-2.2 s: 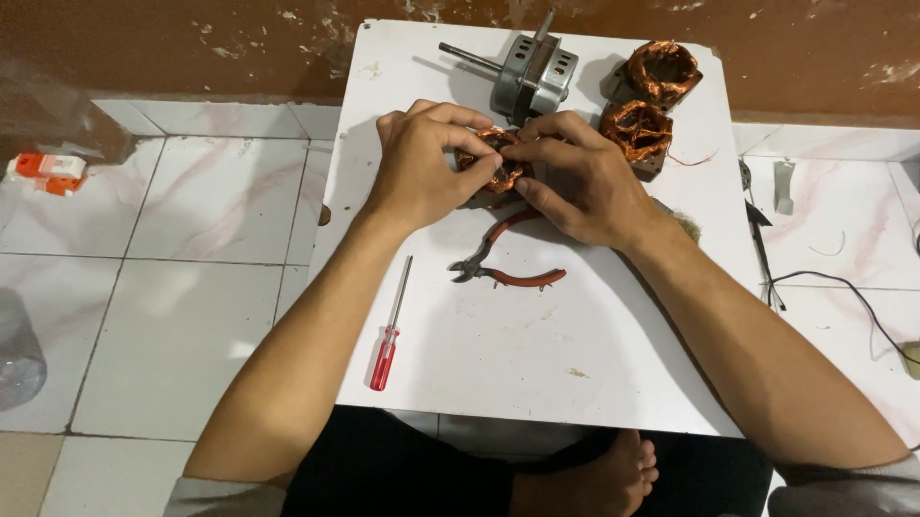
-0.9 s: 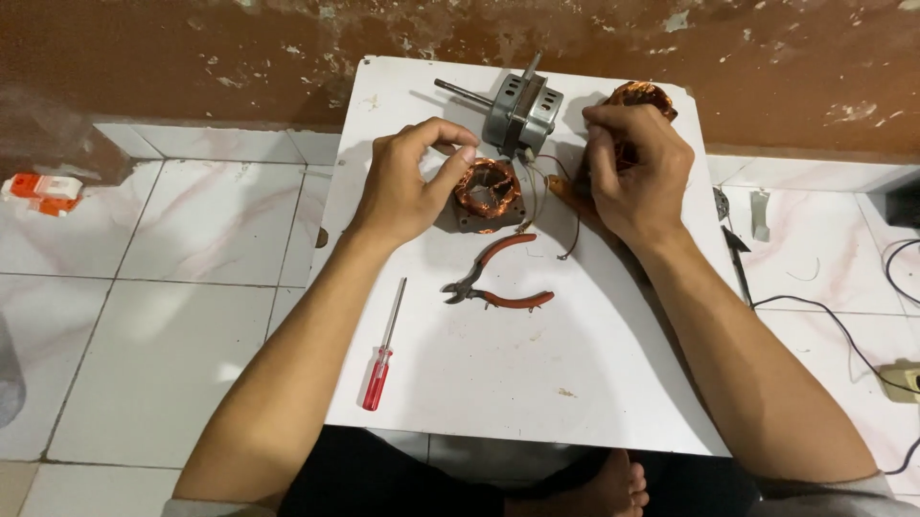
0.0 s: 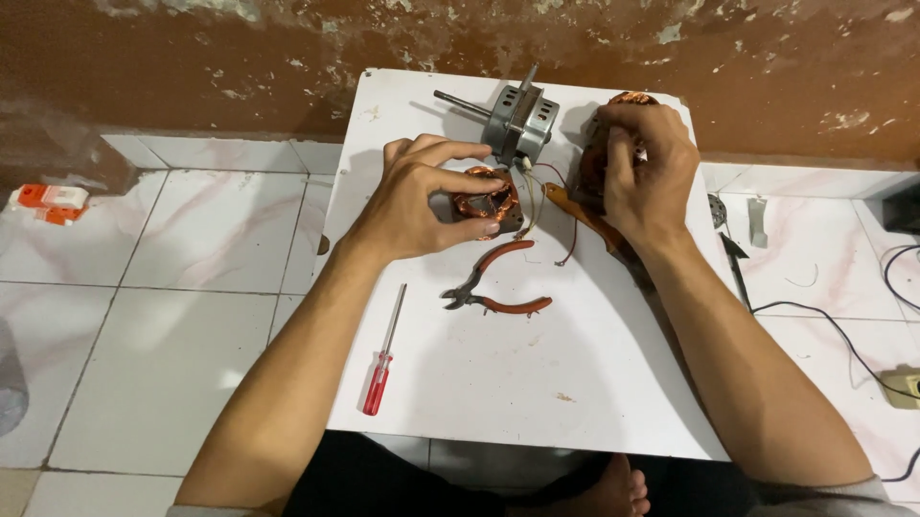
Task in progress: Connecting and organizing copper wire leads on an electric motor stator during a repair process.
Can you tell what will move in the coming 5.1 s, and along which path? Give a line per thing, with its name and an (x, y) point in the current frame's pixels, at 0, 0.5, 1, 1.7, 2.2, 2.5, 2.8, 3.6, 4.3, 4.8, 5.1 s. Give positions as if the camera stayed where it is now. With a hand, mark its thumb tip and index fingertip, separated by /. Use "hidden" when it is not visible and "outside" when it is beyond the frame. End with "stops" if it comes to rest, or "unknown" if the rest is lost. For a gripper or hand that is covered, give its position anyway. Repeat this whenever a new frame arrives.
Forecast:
left hand: (503, 232)/(502, 188) (490, 255)/(487, 150) (490, 256)/(487, 162) (495, 193)/(492, 185) (488, 188)/(488, 191) (486, 189)/(485, 194) (480, 186)/(481, 191) (461, 176)/(465, 182) (475, 196)/(480, 192) (473, 210)/(478, 191) (475, 212)/(476, 196)
right hand: (618, 128)/(600, 116) (567, 169)/(572, 158) (568, 173)/(581, 164) (500, 185)/(503, 183) (516, 179)/(511, 178) (496, 191)/(490, 181) (497, 189)/(493, 187) (513, 177)/(513, 176) (503, 196)/(503, 194) (502, 206)/(509, 204) (506, 202)/(502, 197)

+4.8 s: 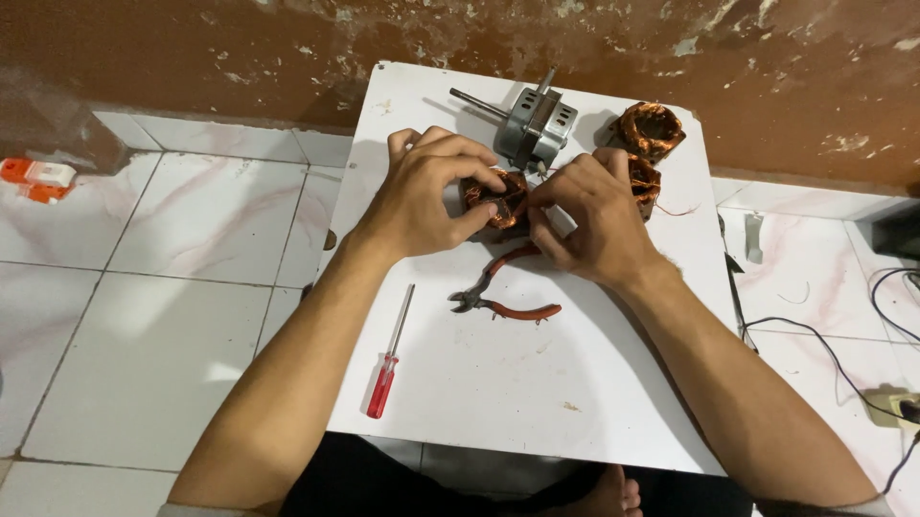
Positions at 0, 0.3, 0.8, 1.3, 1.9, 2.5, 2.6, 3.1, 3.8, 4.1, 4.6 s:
copper-wound motor stator with lead wires: (497, 205) (498, 204) (497, 203) (500, 205) (507, 209) (511, 209) (508, 209) (506, 207) (512, 211) stops
left hand: (492, 209)/(499, 191) (495, 212)/(496, 195) (496, 212)/(497, 199) (505, 258)/(486, 154) (489, 242)/(513, 170) (497, 237)/(519, 167) stops
right hand: (523, 207)/(530, 205) (527, 203)/(524, 198) (522, 199)/(522, 191) (548, 217)/(546, 214) (539, 199)/(535, 188) (506, 227)/(496, 204) (504, 229)/(490, 201) (509, 229)/(504, 207) (499, 226)/(512, 195) (512, 210)/(527, 194) (528, 199)/(532, 186)

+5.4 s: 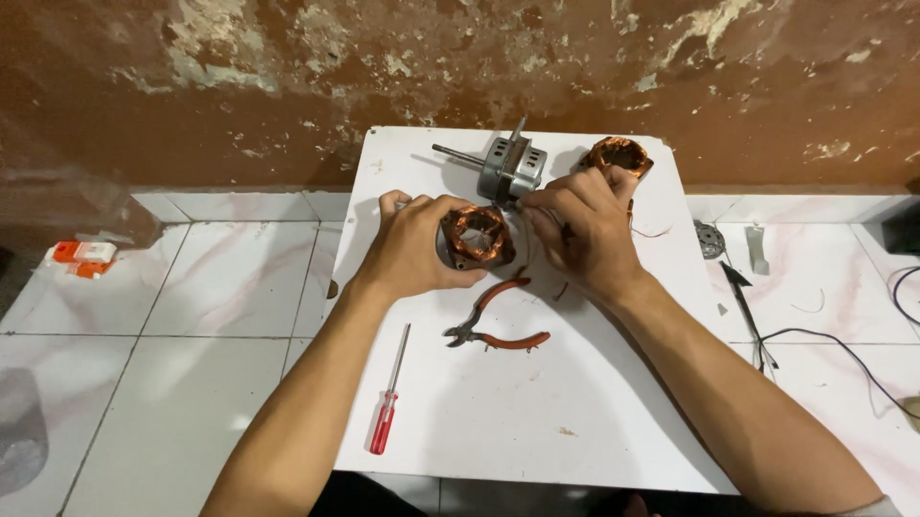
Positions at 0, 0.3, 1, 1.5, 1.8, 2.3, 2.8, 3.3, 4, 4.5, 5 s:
copper-wound motor stator with lead wires: (476, 238) (475, 235) (468, 239) (467, 242) (466, 239) (460, 241) (460, 246) (461, 248) stops
left hand: (479, 274)/(469, 212) (480, 276)/(466, 212) (476, 271)/(472, 211) (475, 278)/(472, 209) (475, 274)/(473, 206) (475, 274)/(472, 207) (475, 265)/(474, 209) (472, 259)/(471, 210) (467, 240)/(469, 235) (470, 230)/(468, 231) (466, 240)/(464, 239)
right hand: (522, 205)/(522, 200) (547, 185)/(542, 181) (659, 189)/(655, 180) (643, 225)/(648, 221) (588, 266)/(579, 252) (534, 300)/(539, 294) (535, 307)/(526, 299) (531, 256)/(524, 247) (484, 239)/(498, 254) (486, 232)/(475, 230) (488, 233)/(482, 232)

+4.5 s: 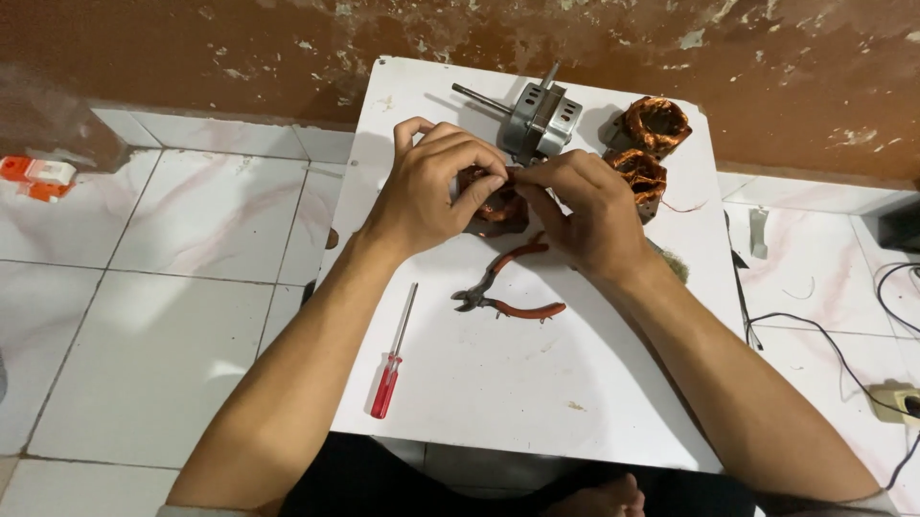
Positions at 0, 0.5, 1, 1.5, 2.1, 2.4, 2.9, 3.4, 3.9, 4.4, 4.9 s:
left hand: (506, 176)/(503, 178) (500, 187)/(497, 186) (479, 188)/(479, 194) (480, 193)/(472, 204) (486, 192)/(485, 197) (485, 190)/(489, 192) (479, 178)/(492, 181) (489, 187)/(489, 196) (484, 193)/(476, 207) (491, 187)/(480, 196) (487, 190)/(479, 199)
right hand: (523, 180)/(514, 177) (526, 182)/(520, 179) (537, 189)/(533, 186) (525, 199)/(524, 193) (517, 199)/(516, 196) (515, 198)/(516, 197) (516, 197)/(519, 197) (518, 198)/(517, 193) (515, 194)/(517, 189) (513, 195)/(519, 196) (517, 188)/(517, 186)

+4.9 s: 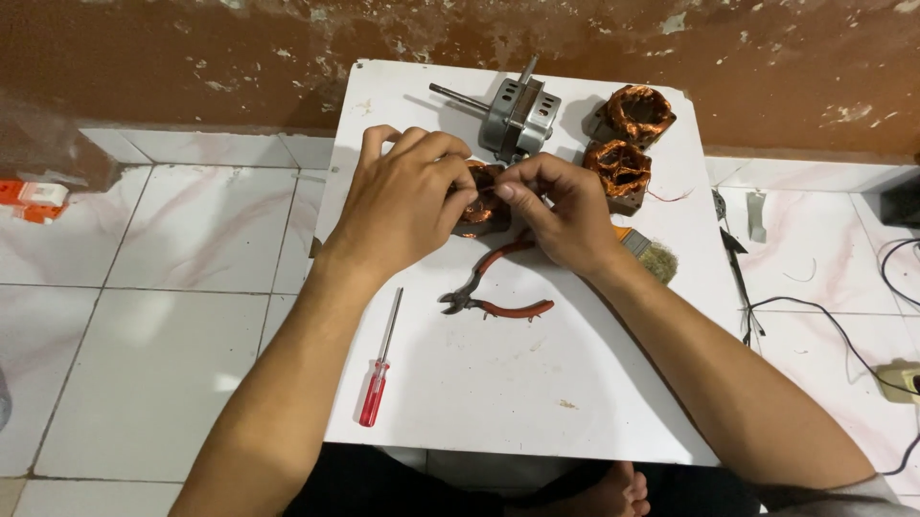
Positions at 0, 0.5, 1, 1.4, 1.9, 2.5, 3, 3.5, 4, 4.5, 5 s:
left hand: (465, 191)/(456, 201) (458, 196)/(455, 198) (471, 206)/(466, 209) (471, 205)/(472, 214) (468, 205)/(466, 204) (489, 201)/(488, 191) (479, 180)/(473, 187) (472, 182)/(469, 184) (477, 193)/(465, 197) (471, 170)/(461, 179) (466, 192)/(463, 191)
right hand: (494, 188)/(495, 185) (503, 202)/(499, 194) (494, 213)/(492, 200) (495, 204)/(492, 192) (517, 175)/(511, 178) (537, 168)/(528, 171) (489, 195)/(487, 179) (496, 192)/(498, 190) (493, 198)/(497, 199) (496, 193)/(498, 194) (501, 187)/(497, 186)

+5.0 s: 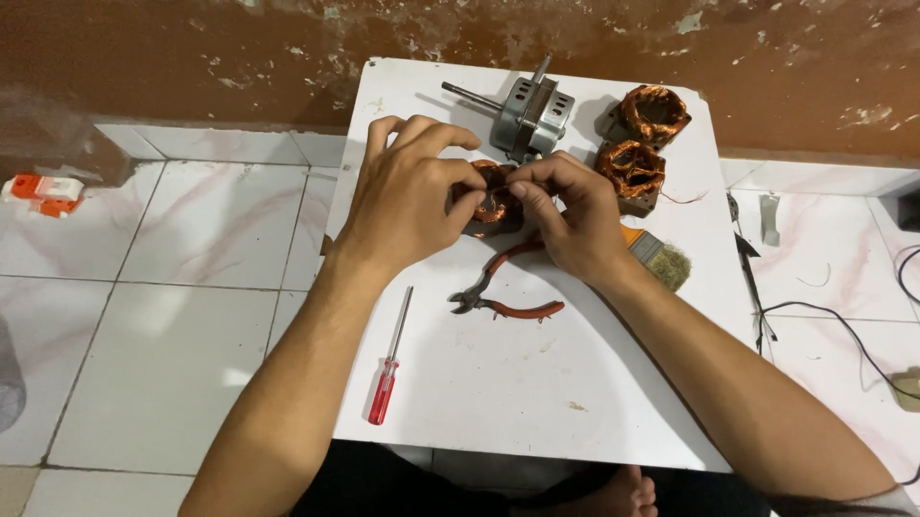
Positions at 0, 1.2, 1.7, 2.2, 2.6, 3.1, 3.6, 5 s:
copper-wound motor stator with lead wires: (492, 200) (488, 203) (488, 203) (475, 209) (457, 194) (445, 175) (443, 166) (452, 159)
left hand: (476, 191)/(473, 190) (490, 214)/(486, 193) (491, 215)/(488, 199) (476, 220)/(470, 205) (458, 214)/(454, 191) (451, 194)/(445, 169) (457, 191)/(447, 162) (467, 178)/(454, 171)
right hand: (512, 187)/(507, 185) (506, 198)/(502, 194) (504, 197)/(500, 195) (490, 203)/(485, 194) (469, 185)/(465, 177) (466, 176)/(461, 166) (466, 179)/(461, 167) (473, 170)/(466, 156)

